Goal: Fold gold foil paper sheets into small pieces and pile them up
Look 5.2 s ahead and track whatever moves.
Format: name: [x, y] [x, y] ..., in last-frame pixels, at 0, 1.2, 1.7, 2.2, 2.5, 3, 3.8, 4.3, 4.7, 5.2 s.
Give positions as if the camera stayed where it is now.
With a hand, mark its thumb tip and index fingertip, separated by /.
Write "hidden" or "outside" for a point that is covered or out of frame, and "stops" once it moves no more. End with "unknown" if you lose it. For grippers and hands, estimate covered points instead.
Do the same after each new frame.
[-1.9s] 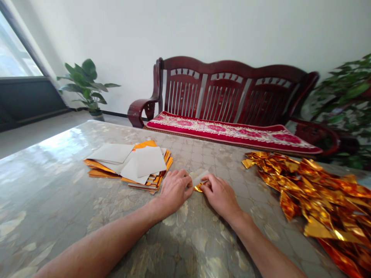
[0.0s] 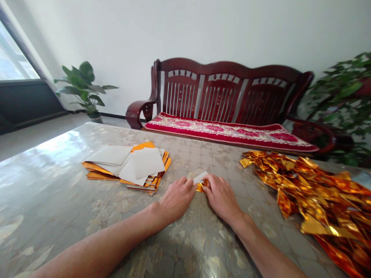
gold foil paper sheet with white back: [197, 183] [200, 189] [203, 194] [204, 196] [205, 197] [203, 198] stops
left hand: [189, 194]/[195, 192] [199, 199]/[200, 195] [201, 204]/[201, 202] [202, 208]/[202, 205] [202, 207]/[203, 201] [202, 205]/[204, 198] stops
right hand: [206, 186]/[203, 182] [207, 183]/[204, 182] [209, 181]/[208, 184] [210, 184]/[212, 189] [208, 186]/[208, 187] [208, 188]/[205, 189] [207, 189]/[204, 194] stops

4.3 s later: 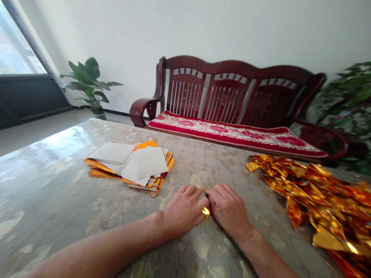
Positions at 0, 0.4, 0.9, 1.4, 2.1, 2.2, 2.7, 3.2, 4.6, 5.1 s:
left hand: [206, 212]/[206, 203] [206, 212]/[205, 203] [206, 212]/[206, 202] [206, 211]/[206, 202] [207, 212]/[205, 204] [207, 212]/[205, 206] [206, 212]/[205, 207] [206, 214]/[205, 210] stops
right hand: [209, 193]/[208, 198] [209, 194]/[209, 199] [210, 194]/[209, 199] [212, 195]/[209, 201] [213, 198]/[208, 201] [213, 199]/[208, 202] [214, 200]/[209, 203] [213, 198]/[207, 202] [213, 196]/[207, 188] [212, 196]/[204, 192]

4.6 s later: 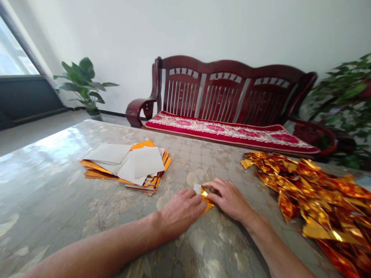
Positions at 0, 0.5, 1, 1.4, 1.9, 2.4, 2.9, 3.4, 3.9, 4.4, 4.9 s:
gold foil paper sheet with white back: [205, 198] [204, 199] [204, 198] [201, 195] [199, 193] [199, 194] [198, 196] [198, 197] [197, 199] stops
left hand: [201, 212]/[204, 208] [202, 211]/[203, 208] [202, 213]/[207, 207] [200, 207]/[202, 203] [195, 208]/[197, 205] [196, 207]/[197, 205] [194, 196]/[196, 184] [193, 197]/[192, 186] [191, 190]/[190, 193] [190, 198]/[187, 200] [192, 201]/[188, 204]
right hand: [209, 193]/[203, 186] [208, 193]/[200, 190] [207, 192]/[201, 188] [209, 194]/[205, 197] [205, 198]/[207, 196] [206, 196]/[207, 199] [204, 197]/[203, 186] [203, 198]/[204, 191] [205, 194]/[206, 197] [205, 197]/[206, 202] [205, 200]/[209, 207]

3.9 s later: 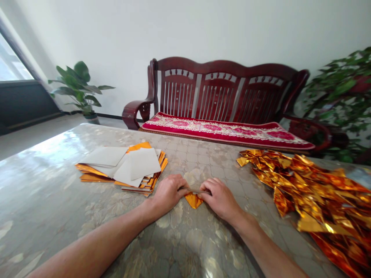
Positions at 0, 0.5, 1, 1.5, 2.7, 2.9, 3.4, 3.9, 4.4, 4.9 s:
gold foil paper sheet with white back: [194, 198] [195, 200] [195, 201] [194, 201] [196, 192] [196, 192] [196, 191] [197, 190] [192, 181] [197, 190]
left hand: [187, 190]/[187, 192] [186, 198]/[184, 200] [188, 201]/[185, 204] [188, 197]/[186, 193] [195, 192]/[194, 194] [191, 190]/[193, 191] [189, 189]/[193, 189] [192, 191]/[194, 192] [187, 182]/[189, 185] [189, 187]/[197, 190]
right hand: [201, 193]/[202, 196] [201, 196]/[203, 201] [201, 199]/[205, 205] [203, 199]/[202, 198] [204, 193]/[199, 186] [201, 194]/[199, 185] [200, 192]/[199, 191] [204, 188]/[201, 191] [194, 187]/[190, 181] [200, 181]/[198, 184]

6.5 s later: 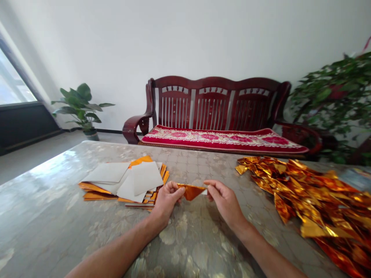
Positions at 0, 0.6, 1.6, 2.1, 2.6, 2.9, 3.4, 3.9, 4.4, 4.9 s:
gold foil paper sheet with white back: [191, 192] [192, 191] [195, 195] [196, 199] stops
left hand: [187, 187]/[179, 191] [188, 188]/[179, 192] [188, 194]/[186, 191] [187, 199]/[190, 199] [187, 203]/[187, 202] [188, 205]/[187, 203] [185, 200]/[187, 203] [187, 202]/[192, 206] stops
right hand: [208, 185]/[203, 183] [205, 190]/[201, 185] [207, 193]/[205, 193] [207, 196]/[205, 199] [207, 198]/[203, 201] [208, 200]/[203, 203] [207, 203]/[200, 204] [205, 203]/[199, 206] [203, 204]/[196, 205] [202, 204]/[195, 205]

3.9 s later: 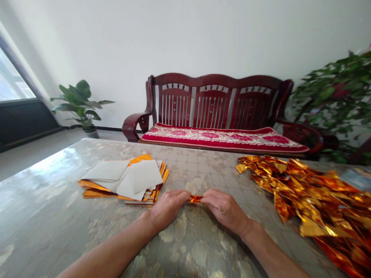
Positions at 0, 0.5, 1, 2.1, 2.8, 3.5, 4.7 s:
right hand: [205, 202]/[199, 205] [203, 203]/[196, 204] [202, 203]/[195, 204] [202, 201]/[195, 202] [201, 203]/[193, 204] [201, 204]/[191, 203] [202, 201]/[193, 199]

